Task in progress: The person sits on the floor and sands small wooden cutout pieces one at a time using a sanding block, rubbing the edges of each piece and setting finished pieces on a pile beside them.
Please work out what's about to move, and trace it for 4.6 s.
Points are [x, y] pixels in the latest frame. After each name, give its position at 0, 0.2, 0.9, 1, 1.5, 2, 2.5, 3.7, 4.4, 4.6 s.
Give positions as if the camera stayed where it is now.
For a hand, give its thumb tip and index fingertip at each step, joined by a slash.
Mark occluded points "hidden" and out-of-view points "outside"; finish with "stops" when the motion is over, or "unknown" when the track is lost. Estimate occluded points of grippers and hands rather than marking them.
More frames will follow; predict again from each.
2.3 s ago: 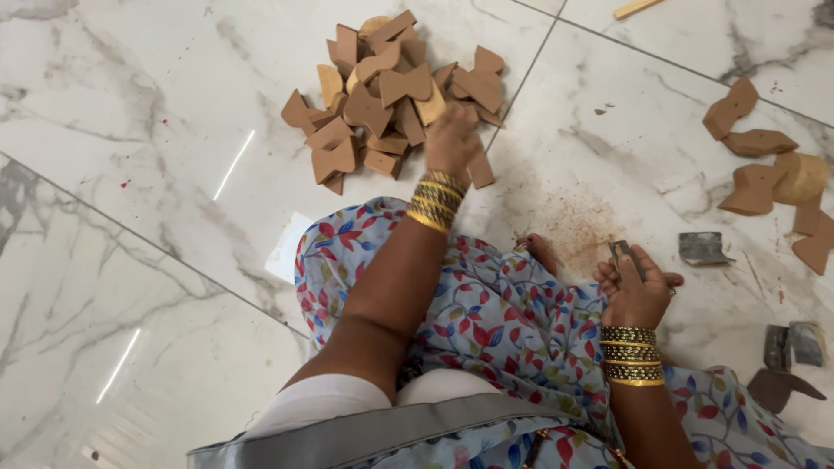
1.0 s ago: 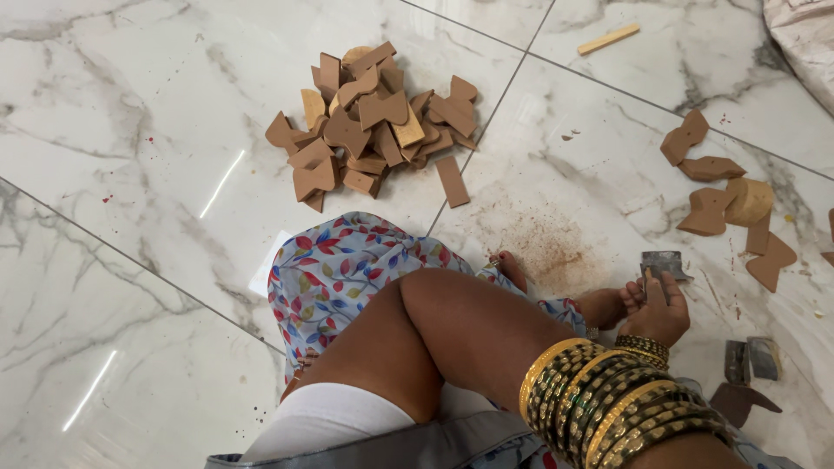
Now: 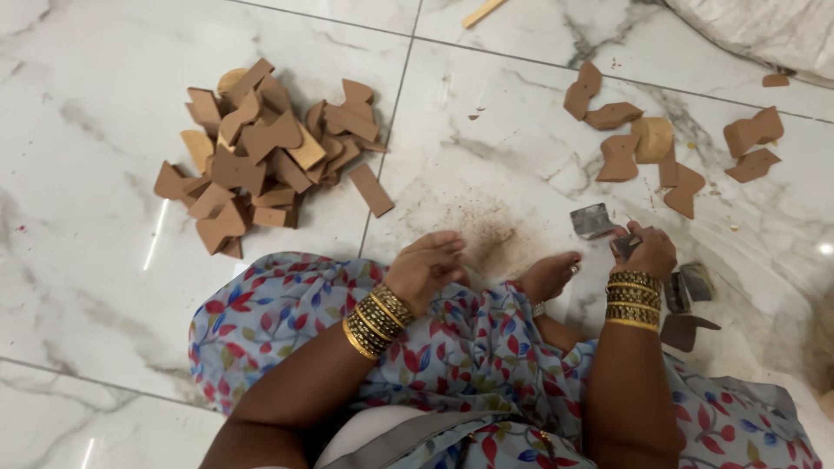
small folded grey sandpaper: [625, 244] [644, 210] [618, 184] [614, 185] [593, 193] hidden hidden [493, 243] [483, 247] [511, 220]
thin brown wooden cutout: [669, 169] [669, 169] [669, 169] [669, 169] [669, 169] [668, 158] [632, 202] [477, 238] [473, 256] [473, 261]
brown bow-shaped wooden cutout with hole: [619, 158] [619, 158] [603, 160] [577, 167] [561, 178] [581, 176] stops
brown bow-shaped wooden cutout: [684, 190] [684, 190] [684, 190] [684, 190] [684, 190] [684, 190] [671, 212] [663, 224] stops
left hand: [460, 271]/[469, 256] [435, 243]/[437, 232] [448, 244]/[451, 235] [454, 244]/[457, 234] [456, 242]/[451, 219] [442, 244]/[444, 233] [458, 241]/[462, 233] [481, 223]/[498, 231] [486, 236]/[503, 237] [487, 238]/[503, 245]
right hand: [641, 230]/[648, 223] [624, 197]/[631, 195] [585, 181]/[604, 179] [574, 185]/[578, 185] [557, 198]/[574, 183] [650, 176]/[669, 166] [622, 222]/[629, 234] [493, 245]/[505, 233] [488, 233]/[527, 218] [496, 230]/[509, 227]

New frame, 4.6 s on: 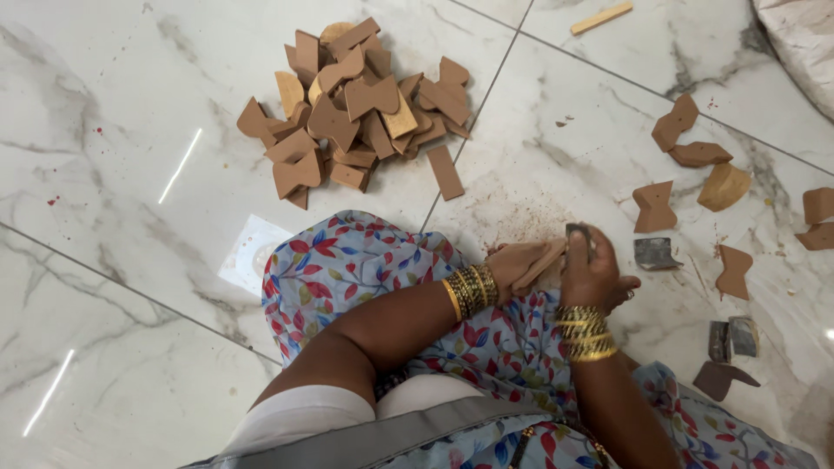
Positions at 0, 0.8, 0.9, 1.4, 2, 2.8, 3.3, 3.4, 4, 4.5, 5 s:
small folded grey sandpaper: [577, 233] [530, 256] [538, 249] [569, 235] [541, 252] [568, 237] [536, 253] [512, 267] [572, 234] [513, 268] [559, 236]
thin brown wooden cutout: [540, 264] [534, 254] [529, 260] [535, 266] [529, 266] [533, 270] [523, 275] [536, 254] [535, 273] [538, 252] [533, 271]
left hand: [547, 245]/[559, 255] [540, 242]/[558, 253] [540, 243]/[558, 248] [540, 259]/[547, 246] [543, 254]/[556, 260] [540, 247]/[550, 259] [541, 258]/[553, 252] [538, 266]/[550, 246] [542, 248]/[556, 264] [543, 251]/[553, 239] [547, 275]/[567, 259]
right hand: [563, 240]/[572, 240] [546, 240]/[557, 237] [540, 245]/[553, 237] [550, 253]/[553, 242] [553, 247]/[554, 235] [556, 255]/[565, 248] [539, 254]/[538, 240] [531, 258]/[533, 244] [559, 250]/[560, 249] [534, 260]/[536, 246] [554, 250]/[556, 238]

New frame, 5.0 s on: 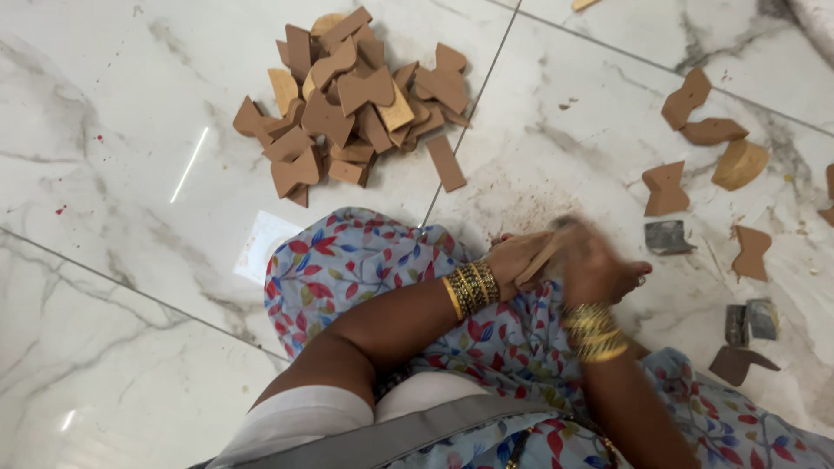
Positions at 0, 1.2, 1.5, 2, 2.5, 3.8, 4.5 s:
small folded grey sandpaper: [564, 224] [569, 224] [520, 258] [545, 233] [579, 213] [533, 244] [588, 213]
thin brown wooden cutout: [538, 261] [542, 260] [548, 241] [534, 257] [546, 255] [544, 244] [549, 254]
left hand: [553, 264]/[574, 247] [546, 233]/[572, 240] [545, 231]/[566, 235] [557, 248]/[568, 231] [548, 233]/[570, 250] [556, 235]/[576, 232] [556, 246]/[573, 236]
right hand: [560, 239]/[562, 226] [568, 236]/[581, 231] [535, 251]/[546, 236] [548, 243]/[554, 223] [563, 232]/[570, 214] [553, 238]/[561, 228] [579, 226]/[587, 213]

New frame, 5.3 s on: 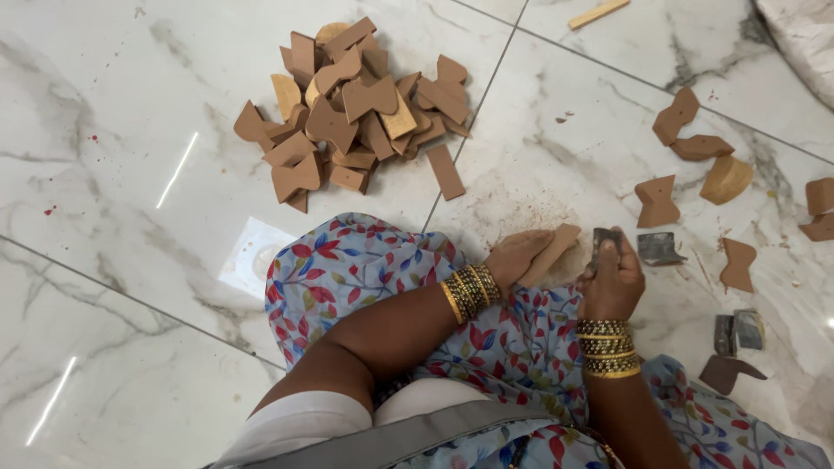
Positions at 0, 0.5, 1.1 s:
small folded grey sandpaper: [606, 241] [591, 243] [529, 263]
left hand: [549, 232]/[566, 239] [560, 245]/[574, 230] [537, 231]/[558, 237]
right hand: [605, 245]/[607, 229] [581, 244]/[587, 228] [555, 257]/[573, 242]

